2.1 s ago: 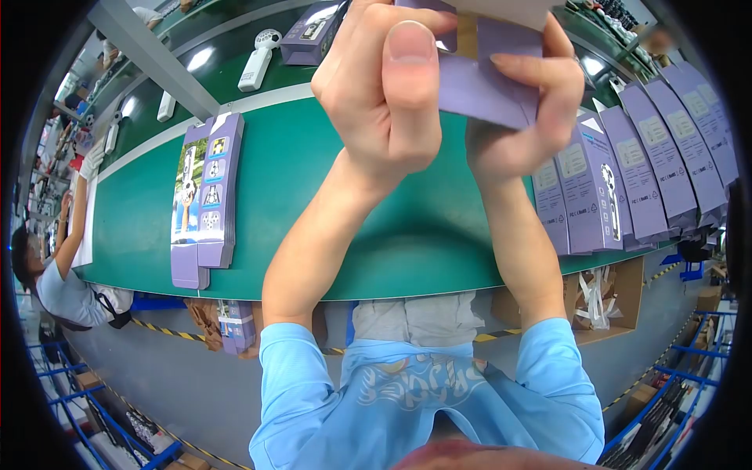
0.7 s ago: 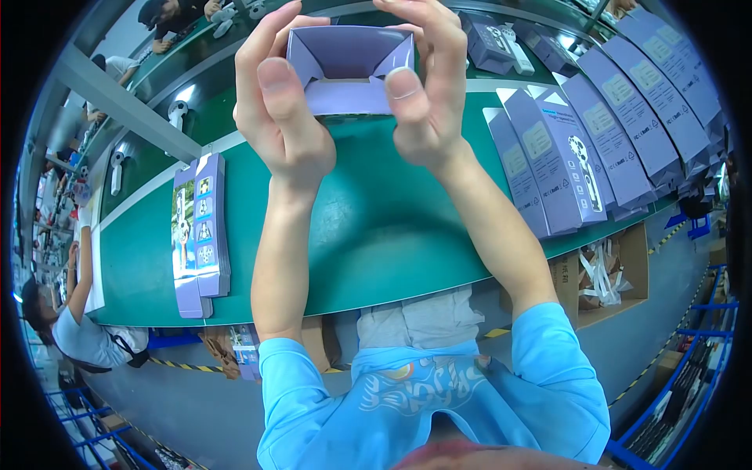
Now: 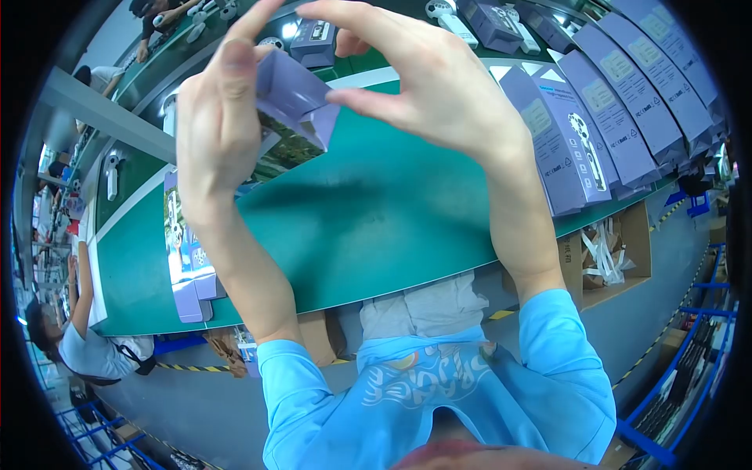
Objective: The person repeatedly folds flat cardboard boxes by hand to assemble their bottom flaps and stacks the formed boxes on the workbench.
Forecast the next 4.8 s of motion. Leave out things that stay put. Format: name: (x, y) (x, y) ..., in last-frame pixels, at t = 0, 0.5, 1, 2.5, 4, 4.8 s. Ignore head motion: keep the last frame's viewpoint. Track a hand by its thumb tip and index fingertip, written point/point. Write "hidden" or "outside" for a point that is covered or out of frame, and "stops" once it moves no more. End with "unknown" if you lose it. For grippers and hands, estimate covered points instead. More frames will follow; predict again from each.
purple cardboard box: (288, 117) (314, 153) (306, 149) (244, 31) hidden hidden
purple cardboard box: hidden hidden hidden hidden (358, 30) (326, 65)
left hand: (223, 45)/(276, 16) (281, 36)/(332, 49) (225, 40)/(302, 40) (158, 137)/(150, 93) (390, 75)/(308, 5) (247, 48)/(260, 4)
right hand: (342, 93)/(313, 13) (356, 153)/(310, 82) (358, 115)/(309, 43) (267, 63)/(248, 26) (368, 19)/outside (364, 90)/outside

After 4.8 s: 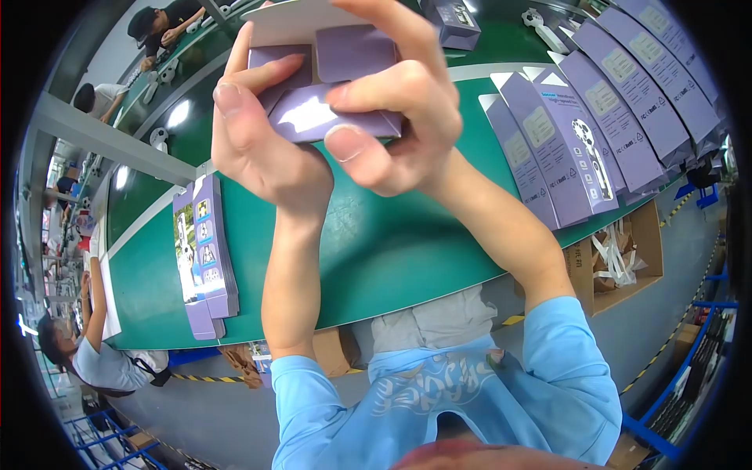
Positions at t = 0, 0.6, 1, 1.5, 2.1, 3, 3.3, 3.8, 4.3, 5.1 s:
purple cardboard box: (327, 80) (325, 86) (330, 82) (343, 54) (219, 108) stops
purple cardboard box: hidden hidden hidden hidden (194, 255) (200, 249) (137, 223) (271, 31) (292, 84) (403, 137)
left hand: (227, 99)/(239, 43) (223, 76)/(240, 14) (221, 73)/(243, 12) (257, 51)/(227, 1) (493, 432)/(530, 432) (219, 253)/(179, 244) (186, 229)/(131, 220) (218, 87)/(172, 52) (221, 106)/(226, 48) (338, 240)/(283, 68)
right hand: (348, 135)/(367, 33) (358, 116)/(333, 49) (361, 134)/(341, 26) (331, 108)/outside (246, 195)/(226, 167) (315, 210)/(306, 195) (295, 206)/(286, 182) (291, 80)/outside (310, 110)/(330, 33) (436, 188)/(420, 74)

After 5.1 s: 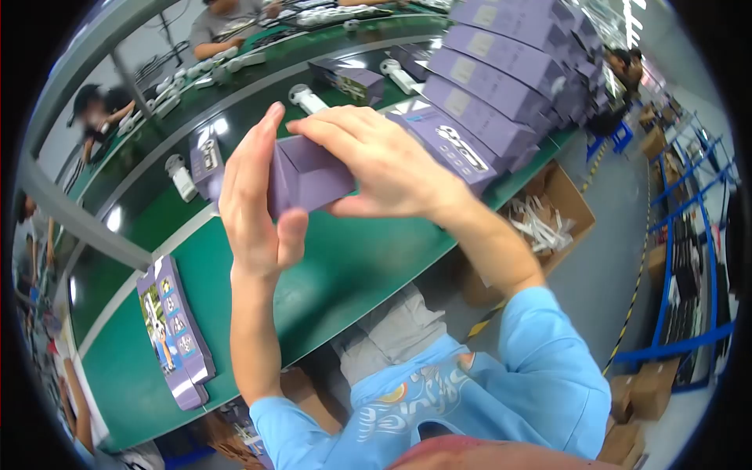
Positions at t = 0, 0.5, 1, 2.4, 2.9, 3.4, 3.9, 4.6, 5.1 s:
purple cardboard box: (308, 174) (448, 118) (443, 128) stops
purple cardboard box: (174, 333) (169, 312) (101, 292) (245, 142) (234, 145) (252, 156) (303, 213) (362, 250) (479, 100)
purple cardboard box: hidden hidden hidden hidden hidden hidden hidden (337, 333) (174, 313)
left hand: (278, 199)/(248, 128) (179, 323)/(150, 317) (141, 294)/(99, 293) (201, 155)/(184, 125) (197, 163)/(194, 126) (200, 139)/(204, 104) (258, 223)/(268, 139) (388, 269)/(322, 146) (189, 321)/(154, 315)
right hand: (330, 189)/(301, 125) (468, 188)/(466, 152) (362, 242)/(355, 215) (261, 135)/(268, 101) (257, 140)/(251, 108) (260, 170)/(256, 143) (373, 251)/(370, 215) (427, 256)/(389, 205) (512, 140)/(520, 96)

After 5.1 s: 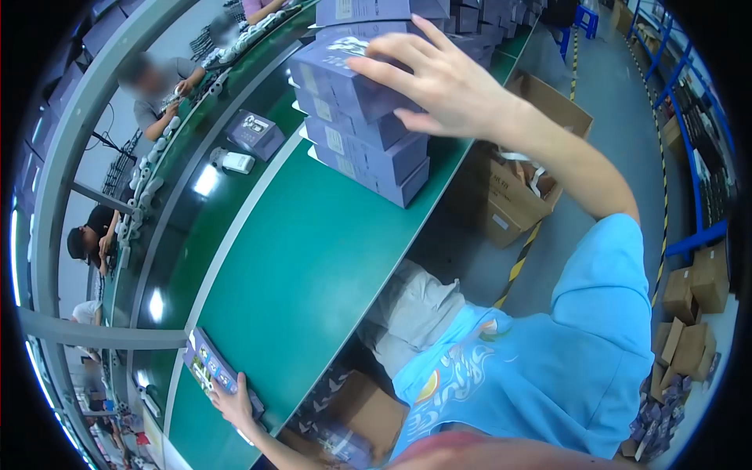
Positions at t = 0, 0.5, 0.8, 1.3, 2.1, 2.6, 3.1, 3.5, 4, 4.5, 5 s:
purple cardboard box: (358, 73) (335, 79) stops
purple cardboard box: (215, 374) (208, 370) (174, 378) (124, 223) (158, 273) (170, 276) (174, 271) (208, 277) (313, 36) (324, 34) (324, 34)
left hand: (229, 375)/(202, 381) (219, 377)/(193, 384) (203, 384)/(167, 392) (172, 285)/(129, 281) (159, 310)/(126, 306) (146, 310)/(132, 287) (137, 312)/(125, 280) (168, 338)/(139, 293) (255, 412)/(238, 411) (396, 420)/(389, 421) (353, 385)/(357, 385)
right hand: (401, 103)/(356, 61) (325, 244)/(304, 232) (278, 318)/(258, 310) (135, 271)/(134, 184) (161, 284)/(136, 224) (168, 292)/(148, 261) (166, 297)/(152, 277) (210, 319)/(163, 293) (366, 58)/(313, 0) (347, 244)/(317, 225) (293, 386)/(277, 380)

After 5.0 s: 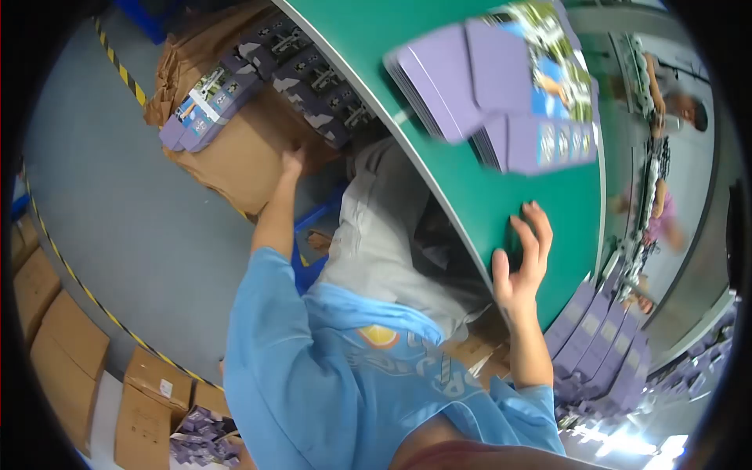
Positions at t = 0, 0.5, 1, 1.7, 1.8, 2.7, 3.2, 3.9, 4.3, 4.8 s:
small stack of flat purple boxes: (505, 92) (505, 92) (505, 92) (505, 92) (505, 92) (518, 61) (528, 72) (480, 103) stops
thick bundle of flat purple boxes: (323, 96) (308, 114) (291, 136) (385, 385) (408, 335) (580, 281) (579, 199) (517, 32) stops
white paper band: hidden hidden hidden hidden hidden (604, 274) (605, 201) (603, 60) (619, 71) (601, 27)
left hand: (306, 142)/(301, 140) (343, 115)/(331, 114) (309, 148)/(286, 139) outside/(506, 455) (550, 469)/(618, 388) (560, 135)/(562, 66) (601, 126)/(586, 55) outside outside (588, 41)/outside
right hand: (502, 248)/(516, 218) (491, 238)/(513, 200) (497, 232)/(515, 200) (380, 388)/(441, 325) (445, 401)/(512, 320) (614, 329)/(608, 296) (624, 252)/(614, 224) (627, 126)/(596, 98) (656, 115)/(654, 100) (614, 51)/(616, 57)

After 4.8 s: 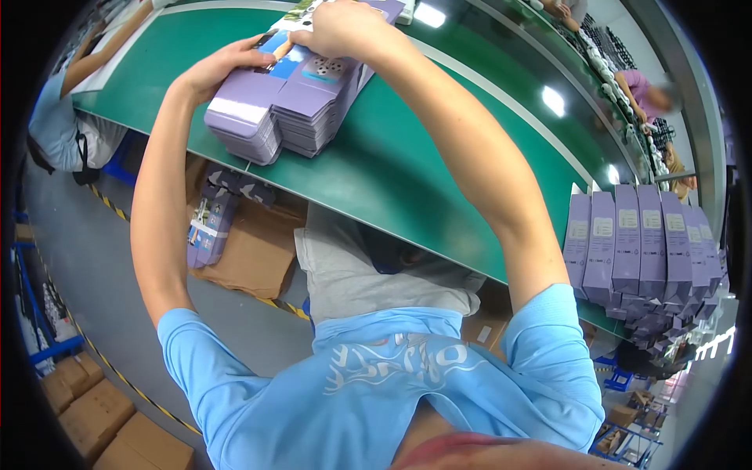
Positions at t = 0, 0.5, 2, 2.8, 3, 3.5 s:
white paper band: (294, 28) (333, 3) (556, 351) (584, 341) stops
purple cardboard box: hidden (304, 67) (589, 14) (618, 82) (620, 100) (576, 54)
left hand: (280, 51)/(278, 35) (314, 44)/(295, 9) (534, 34)/outside (579, 149)/(603, 96) (599, 167)/(607, 68) (583, 117)/(556, 38)
right hand: (310, 29)/(331, 22) (333, 14)/(335, 16) (561, 358)/(567, 356) (635, 157)/(662, 102) (631, 113)/(617, 67) (633, 118)/(625, 85)

